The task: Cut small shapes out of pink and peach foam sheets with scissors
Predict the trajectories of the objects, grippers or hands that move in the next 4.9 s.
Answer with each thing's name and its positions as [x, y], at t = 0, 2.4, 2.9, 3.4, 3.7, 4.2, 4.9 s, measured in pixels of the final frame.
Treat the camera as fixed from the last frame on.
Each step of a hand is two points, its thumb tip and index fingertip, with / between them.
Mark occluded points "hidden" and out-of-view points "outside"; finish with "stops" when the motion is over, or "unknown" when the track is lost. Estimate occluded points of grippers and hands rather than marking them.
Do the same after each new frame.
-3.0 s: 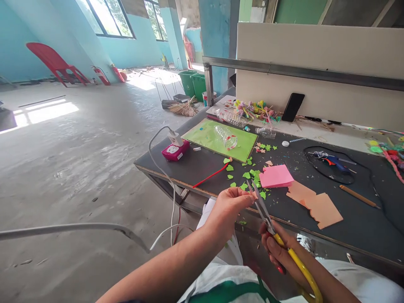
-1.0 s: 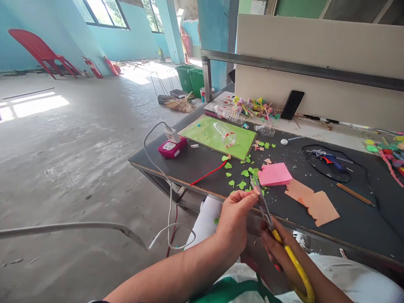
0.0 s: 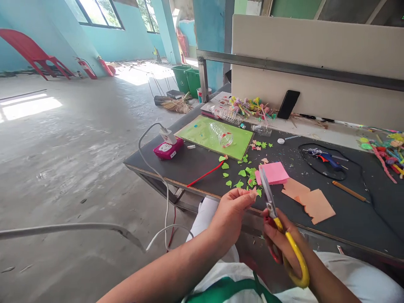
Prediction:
scissors with yellow and red handles: hidden [268, 239] [269, 238] [267, 238] [267, 238] [283, 212] [317, 170]
small pink-peach foam star: [254, 192] [241, 206] [241, 208] [240, 208] [240, 208] [240, 192] hidden
left hand: [255, 196]/[251, 200] [245, 206]/[238, 209] [245, 206]/[238, 209] [244, 206]/[237, 208] [244, 206]/[237, 208] [243, 189]/[238, 192] [281, 182]/[298, 183]

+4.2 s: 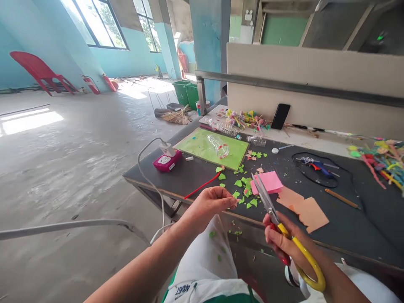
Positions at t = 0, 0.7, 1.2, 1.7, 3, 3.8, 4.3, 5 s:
scissors with yellow and red handles: [276, 221] [305, 180] [311, 187] [307, 184] [308, 178] [315, 177] [322, 177] [321, 176]
small pink-peach foam star: [235, 203] hidden hidden hidden hidden [295, 176] [298, 175] [293, 172]
left hand: [238, 199]/[233, 202] [274, 192]/[289, 193] [251, 172]/[264, 166] [233, 126]/[229, 123] [296, 174]/[290, 179] [258, 159]/[260, 159] [296, 173]/[295, 176] [294, 173]/[291, 176]
right hand: [269, 222]/[267, 220] [294, 182]/[290, 177] [290, 188]/[294, 183] [288, 183]/[293, 180] [291, 176]/[297, 173] [302, 177]/[305, 173] [302, 176]/[310, 173] [305, 173]/[310, 171]

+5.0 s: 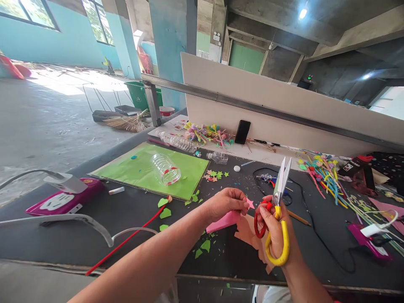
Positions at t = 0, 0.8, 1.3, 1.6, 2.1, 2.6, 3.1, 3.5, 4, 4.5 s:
scissors with yellow and red handles: [276, 208] [274, 208] [273, 207] [267, 209] [260, 213] [273, 209] [276, 210] [274, 210] [280, 207] [275, 209]
small pink-peach foam star: [249, 204] [253, 209] [253, 211] [259, 214] [255, 223] [253, 216] [254, 214] [254, 213] [236, 186] [222, 174]
left hand: [250, 206]/[247, 208] [252, 211]/[249, 211] [252, 209]/[251, 213] [253, 215]/[258, 202] [255, 223]/[256, 221] [252, 213]/[249, 213] [251, 206]/[252, 214] [254, 216]/[252, 216] [235, 186]/[234, 188] [222, 176]/[222, 178]
right hand: [260, 206]/[266, 201] [261, 207]/[264, 203] [257, 211]/[264, 202] [260, 219]/[261, 212] [256, 224]/[254, 217] [262, 209]/[263, 204] [257, 213]/[266, 205] [256, 212]/[266, 204] [265, 206]/[269, 201] [262, 212]/[266, 206]

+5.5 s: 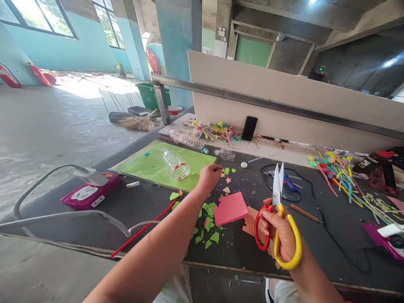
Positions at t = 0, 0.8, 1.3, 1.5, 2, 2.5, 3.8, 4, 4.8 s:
scissors with yellow and red handles: [277, 206] [269, 206] [269, 205] [269, 205] [271, 204] [284, 202] [287, 201] [283, 206] [277, 202]
pink foam sheets: [230, 209] [230, 214] [238, 217] [240, 221] [245, 221] [259, 217] [255, 204] [246, 182] [247, 172]
left hand: [221, 169]/[222, 169] [241, 201]/[242, 195] [253, 202]/[253, 193] [256, 200]/[255, 196] [256, 200]/[252, 209] [255, 208]/[255, 211] [252, 194]/[242, 198] [242, 178]/[234, 184] [239, 175]/[237, 176]
right hand: [264, 210]/[266, 204] [259, 207]/[262, 201] [258, 209]/[262, 201] [254, 211]/[261, 200] [258, 209]/[263, 200] [269, 206]/[275, 197] [273, 203]/[278, 199] [272, 206]/[274, 202] [267, 202]/[269, 196]

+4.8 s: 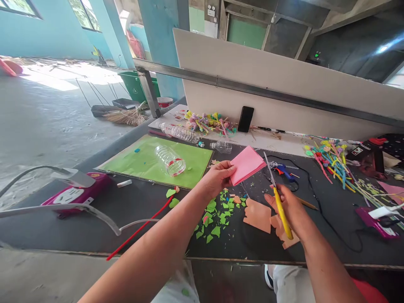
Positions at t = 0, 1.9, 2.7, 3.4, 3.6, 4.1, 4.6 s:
scissors with yellow and red handles: [276, 194] [260, 189] [255, 180] [251, 178] [251, 178] [252, 179] [266, 189]
pink foam sheets: [247, 165] [275, 179] [273, 181] [268, 183] [269, 183] [270, 178] [268, 179]
left hand: [238, 168]/[235, 169] [243, 174]/[241, 174] [226, 173]/[228, 172] [224, 168]/[225, 170] [222, 166]/[224, 166] [254, 187]/[252, 190] [254, 190]/[250, 183]
right hand: [266, 194]/[269, 188] [266, 186]/[264, 181] [265, 189]/[263, 187] [260, 191]/[258, 189] [261, 191]/[260, 189] [263, 189]/[261, 185] [257, 191]/[255, 185]

